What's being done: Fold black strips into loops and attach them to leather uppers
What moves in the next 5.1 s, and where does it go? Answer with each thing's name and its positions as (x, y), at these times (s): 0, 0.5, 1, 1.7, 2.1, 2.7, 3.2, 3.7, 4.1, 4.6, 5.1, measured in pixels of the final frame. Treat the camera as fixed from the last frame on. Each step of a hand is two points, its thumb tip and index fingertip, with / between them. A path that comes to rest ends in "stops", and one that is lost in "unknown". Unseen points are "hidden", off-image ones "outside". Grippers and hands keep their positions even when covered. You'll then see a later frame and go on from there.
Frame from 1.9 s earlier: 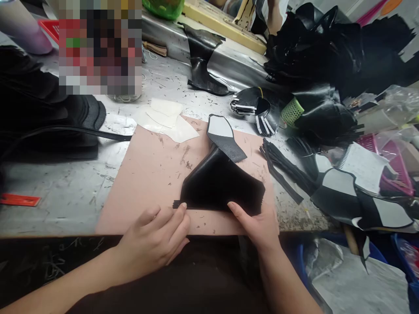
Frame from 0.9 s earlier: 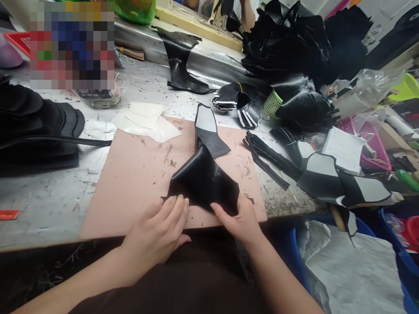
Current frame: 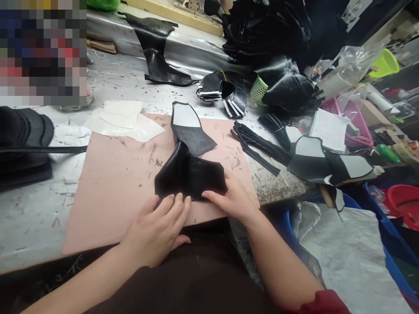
black leather upper with grey lining: (189, 164) (187, 164) (188, 164) (198, 158) (199, 154) (202, 152) (202, 153) (199, 152) (199, 150) (218, 154) (244, 161)
left hand: (188, 228)/(189, 202) (186, 229)/(190, 203) (201, 234)/(201, 200) (211, 225)/(214, 199) (217, 225)/(219, 198) (219, 222)/(224, 196) (217, 216)/(227, 197) (224, 199)/(216, 197) (222, 191)/(216, 190) (231, 186)/(223, 193) (234, 199)/(233, 204)
right hand: (205, 192)/(205, 182) (203, 184)/(207, 183) (219, 184)/(226, 192) (225, 188)/(234, 197) (226, 186)/(236, 190) (228, 187)/(236, 191) (230, 190)/(236, 187) (233, 192)/(227, 194) (229, 186)/(227, 191) (237, 191)/(237, 195) (238, 191)/(239, 195)

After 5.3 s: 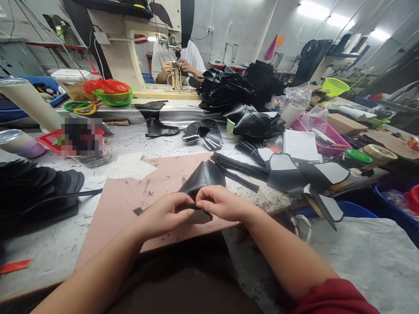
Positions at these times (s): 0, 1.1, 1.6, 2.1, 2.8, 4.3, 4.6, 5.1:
black leather upper with grey lining: (200, 185) (179, 203) (221, 177) (240, 193) (211, 198) (195, 288) (200, 276) (203, 277)
long black strip: (60, 196) (60, 196) (30, 209) (147, 205) (154, 221) (160, 222) (185, 213) (202, 228)
left hand: (191, 210)/(194, 214) (194, 260)/(202, 260) (95, 212)/(106, 210) (144, 208)/(150, 204) (129, 246)/(135, 239) (150, 230)/(153, 235) (175, 230)/(181, 231) (175, 243)/(178, 234)
right hand: (198, 205)/(199, 208) (213, 190)/(221, 200) (234, 168)/(233, 160) (227, 180)/(226, 184) (204, 163)/(199, 166) (175, 260)/(169, 267) (175, 248)/(172, 248) (182, 250)/(187, 255)

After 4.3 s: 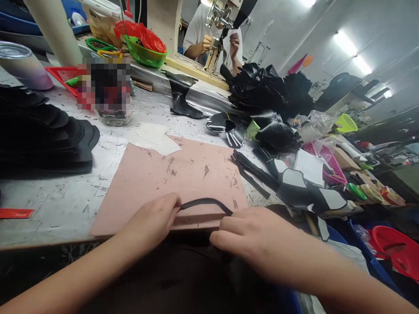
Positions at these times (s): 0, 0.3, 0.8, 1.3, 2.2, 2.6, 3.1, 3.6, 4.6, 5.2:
black leather upper with grey lining: (252, 275) (238, 262) (238, 264) (238, 270) (240, 271) (242, 268) (246, 266) (238, 268) (239, 264) (247, 254)
long black strip: (202, 201) (255, 199) (277, 220) (285, 224) (292, 223) (267, 230) (278, 230) (305, 223) hidden (294, 226)
left hand: (176, 206)/(177, 212) (208, 213)/(211, 215) (210, 225)/(209, 217) (214, 233)/(213, 224) (217, 233)/(214, 227) (219, 231)/(214, 220) (222, 236)/(214, 241) (220, 238)/(219, 242) (228, 239)/(221, 244) (236, 235)/(225, 242)
right hand: (224, 243)/(213, 249) (215, 231)/(210, 230) (219, 234)/(222, 239) (216, 233)/(220, 242) (218, 233)/(224, 241) (223, 232)/(229, 238) (228, 233)/(237, 241) (224, 231)/(229, 240) (236, 232)/(239, 241) (246, 225)/(250, 235)

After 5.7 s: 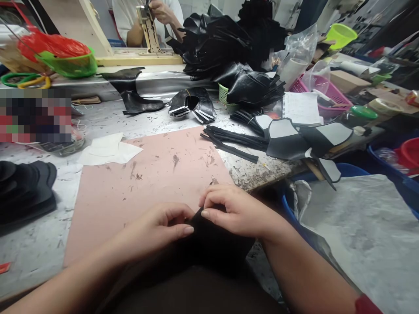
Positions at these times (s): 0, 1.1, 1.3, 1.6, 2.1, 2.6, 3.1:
black leather upper with grey lining: (213, 244) (203, 236) (203, 236) (203, 236) (205, 234) (206, 230) (205, 227)
long black strip: (198, 215) (207, 198) (203, 202) (205, 196) (206, 193) (205, 192) (205, 189)
left hand: (196, 228)/(196, 231) (201, 210)/(201, 216) (201, 211)/(204, 216) (201, 214)/(202, 217) (200, 210)/(204, 212) (200, 209)/(202, 210) (201, 202)/(196, 209)
right hand: (205, 213)/(209, 221) (211, 209)/(214, 214) (210, 210)/(214, 216) (209, 207)/(214, 214) (211, 206)/(214, 209) (211, 204)/(214, 206) (205, 199)/(209, 202)

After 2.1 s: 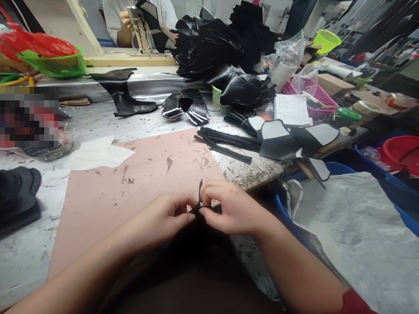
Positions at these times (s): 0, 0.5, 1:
right hand: (204, 210)/(208, 213) (204, 208)/(208, 210) (199, 203)/(203, 206)

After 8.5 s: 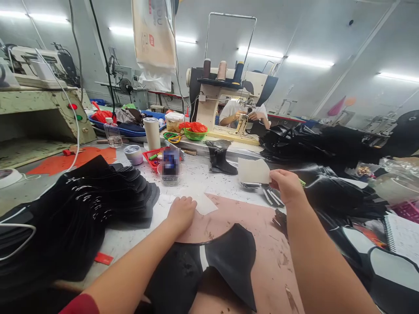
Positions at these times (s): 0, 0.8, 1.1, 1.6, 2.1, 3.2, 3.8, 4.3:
thin white reinforcement patch: (253, 171) (248, 207) (230, 212) (227, 213) (231, 211) (229, 221) (274, 222) (234, 229)
left hand: (196, 212)/(193, 209) (171, 170)/(168, 164) (229, 231)/(230, 228) (189, 187)/(185, 177) (171, 177)/(167, 152) (228, 240)/(227, 233) (199, 198)/(198, 203) (214, 206)/(215, 209)
right hand: (265, 174)/(265, 178) (263, 215)/(261, 213) (239, 224)/(236, 225) (243, 222)/(238, 222) (242, 222)/(239, 219) (228, 234)/(225, 234) (290, 230)/(288, 229) (255, 223)/(257, 226)

